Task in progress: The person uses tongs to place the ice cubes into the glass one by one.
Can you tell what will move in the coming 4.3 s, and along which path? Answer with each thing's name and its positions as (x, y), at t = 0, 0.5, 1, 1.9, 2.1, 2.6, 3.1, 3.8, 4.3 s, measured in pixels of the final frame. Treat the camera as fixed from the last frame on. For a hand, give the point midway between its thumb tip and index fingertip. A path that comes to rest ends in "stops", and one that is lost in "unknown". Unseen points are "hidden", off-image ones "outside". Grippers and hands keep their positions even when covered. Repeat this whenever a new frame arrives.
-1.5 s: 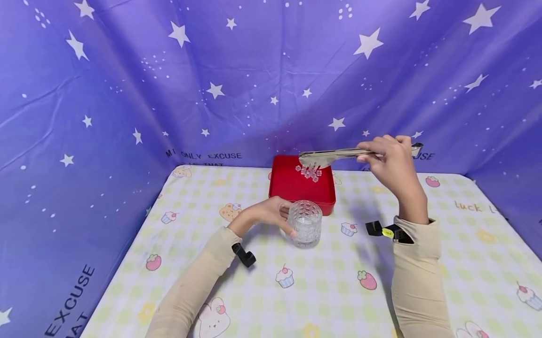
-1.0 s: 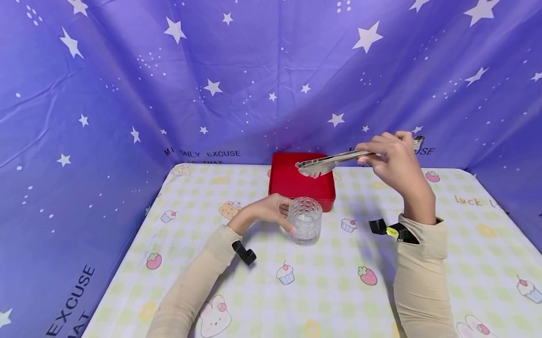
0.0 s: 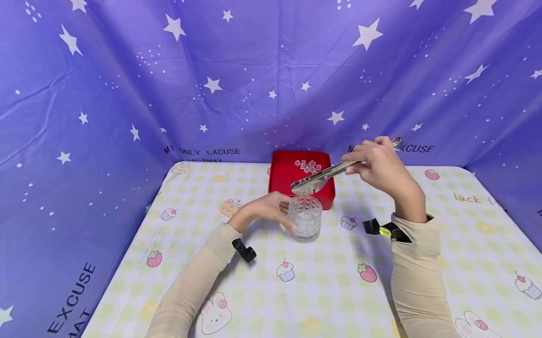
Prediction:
metal tongs: (338, 168) (336, 168) (336, 168) (333, 141) (328, 139) (316, 137) (312, 141) (308, 144) (307, 147)
right hand: (350, 167) (349, 168) (349, 168) (344, 136) (338, 133) (329, 131) (324, 135) (320, 141) (318, 147)

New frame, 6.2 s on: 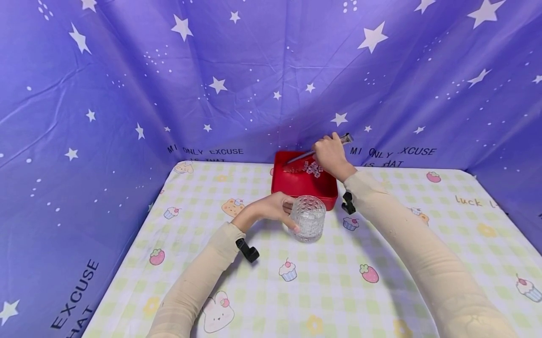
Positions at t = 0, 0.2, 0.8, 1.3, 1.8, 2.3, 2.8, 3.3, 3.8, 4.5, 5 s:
metal tongs: (312, 152) (313, 152) (321, 144) (333, 139) (340, 142) (343, 149) (343, 159) (341, 166) (338, 170) stops
small clear ice cube: (294, 168) (294, 167) (294, 158) (301, 152) (305, 154) (308, 163) (307, 176) (306, 187) (306, 193) hidden hidden
right hand: (323, 152) (326, 151) (330, 143) (345, 137) (354, 141) (357, 148) (357, 158) (352, 167) (350, 170) stops

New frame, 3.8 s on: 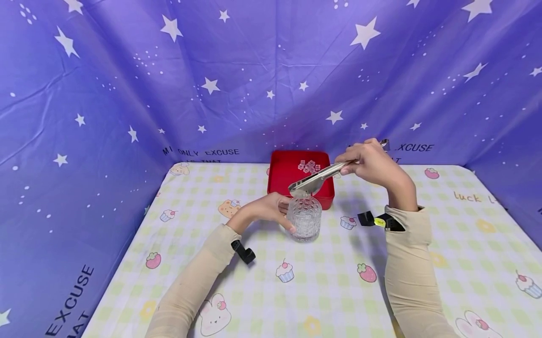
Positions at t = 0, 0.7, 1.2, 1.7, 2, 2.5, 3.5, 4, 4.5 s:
metal tongs: (333, 169) (332, 170) (332, 170) (331, 151) (329, 144) (322, 139) (312, 146) (310, 148) (308, 151)
right hand: (345, 169) (344, 171) (344, 170) (343, 148) (339, 141) (333, 133) (326, 140) (323, 142) (320, 150)

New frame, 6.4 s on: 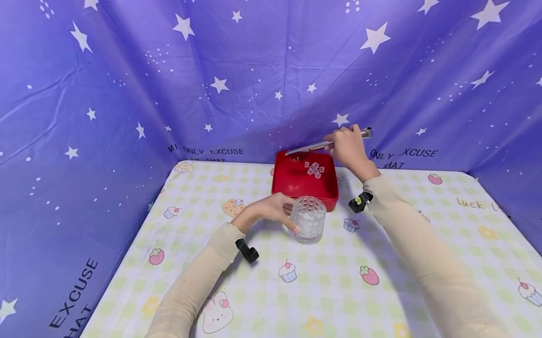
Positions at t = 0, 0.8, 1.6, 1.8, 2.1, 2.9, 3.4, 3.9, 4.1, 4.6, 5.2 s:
metal tongs: (323, 145) (339, 145) (342, 159) (343, 162) (343, 165) (342, 170) (342, 170) (341, 170) (340, 167) (347, 150) (347, 144)
small clear ice cube: (296, 157) (305, 157) (306, 175) (306, 180) (307, 186) (307, 192) hidden hidden hidden hidden hidden
right hand: (334, 142) (352, 143) (355, 158) (356, 161) (357, 164) (353, 169) (353, 171) (353, 171) (353, 165) (362, 149) (360, 141)

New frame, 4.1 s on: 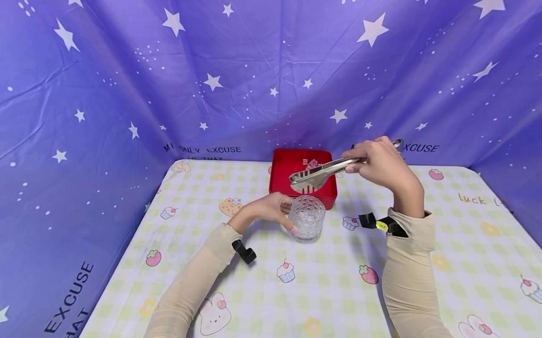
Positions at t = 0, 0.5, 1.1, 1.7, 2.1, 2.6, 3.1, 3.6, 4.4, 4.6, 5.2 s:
metal tongs: (338, 165) (345, 147) (345, 141) (339, 144) (326, 149) (323, 149) (322, 151) stops
right hand: (351, 163) (360, 146) (358, 138) (351, 138) (341, 145) (337, 147) (339, 147) (337, 149) stops

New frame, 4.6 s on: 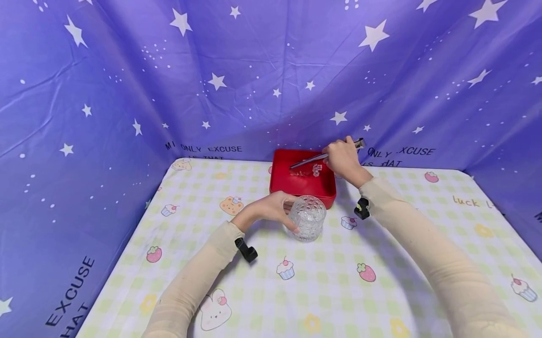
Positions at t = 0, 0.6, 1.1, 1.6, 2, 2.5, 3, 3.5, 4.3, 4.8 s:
metal tongs: (322, 157) (322, 155) (326, 145) (334, 140) (341, 144) (344, 149) (347, 156) (345, 162) (342, 168) (341, 169)
small clear ice cube: (301, 172) (300, 170) (298, 161) (301, 159) (305, 158) (308, 162) (309, 172) (307, 182) (307, 189) (307, 191)
right hand: (334, 155) (334, 152) (337, 142) (346, 138) (356, 142) (360, 148) (361, 155) (357, 162) (354, 168) (353, 169)

